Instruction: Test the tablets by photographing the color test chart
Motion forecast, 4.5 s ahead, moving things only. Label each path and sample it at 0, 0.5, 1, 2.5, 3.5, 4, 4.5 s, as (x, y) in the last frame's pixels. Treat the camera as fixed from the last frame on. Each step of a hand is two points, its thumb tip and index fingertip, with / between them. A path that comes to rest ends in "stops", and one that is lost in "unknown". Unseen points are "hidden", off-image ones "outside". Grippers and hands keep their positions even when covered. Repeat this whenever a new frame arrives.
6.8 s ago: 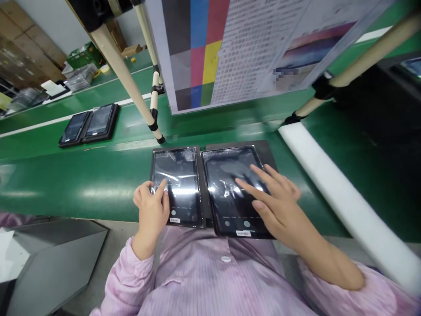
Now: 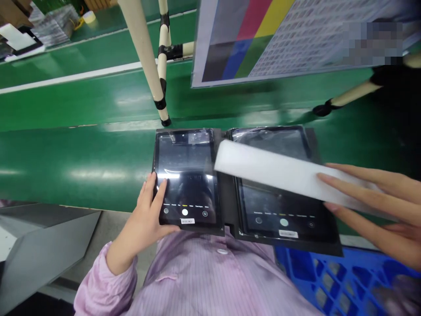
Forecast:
black tablet: (187, 178) (187, 178) (187, 178) (187, 178) (187, 178) (184, 181) (285, 156)
white foam strip: (303, 177) (293, 179) hidden (370, 197) (377, 209) stops
black two-slot tray: (229, 184) (229, 184) (229, 184) (229, 184) (231, 189) outside outside
left hand: (177, 224)/(164, 180) (176, 223)/(164, 181) (175, 231)/(180, 215) (226, 245)/(236, 230) unknown
right hand: (338, 206)/(319, 176) (317, 194)/(296, 175) unknown

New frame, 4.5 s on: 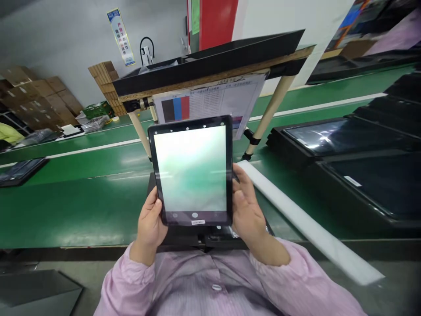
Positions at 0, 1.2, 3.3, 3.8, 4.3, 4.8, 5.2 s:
black tablet: (193, 172) (199, 166) (152, 209) stops
black tablet: (222, 233) (222, 233) (222, 233) (238, 180) (204, 168) stops
left hand: (160, 198)/(159, 185) (200, 206)/(158, 180) (230, 235)/(213, 204) (207, 219)/(180, 186) (205, 215)/(161, 192) stops
right hand: (238, 187)/(231, 165) (238, 175)/(218, 167) unknown

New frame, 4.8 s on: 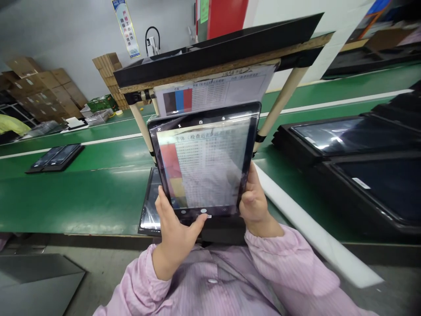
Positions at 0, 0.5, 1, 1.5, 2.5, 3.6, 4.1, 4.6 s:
black tablet: (150, 204) (150, 204) (150, 204) (150, 204) (150, 204) (150, 204) (150, 204) (167, 202)
black tablet: (205, 163) (204, 164) (205, 165) (203, 164) (232, 197) (223, 197) (223, 197) (225, 201)
black two-slot tray: (214, 231) (214, 231) (214, 231) (214, 231) (214, 231) (214, 231) (214, 231) (190, 195)
left hand: (202, 210)/(158, 188) (203, 211)/(160, 188) (204, 211)/(161, 188) (206, 212)/(160, 188) (191, 186)/(191, 183) (163, 198)/(163, 190) (175, 203)/(178, 194) (141, 205)/(145, 201)
right hand: (245, 192)/(241, 159) (238, 191)/(249, 154) (236, 190)/(226, 164) (234, 189)/(222, 166) (276, 167)/(253, 152) (248, 200)/(237, 197) (262, 201)/(248, 194) (255, 198)/(250, 190)

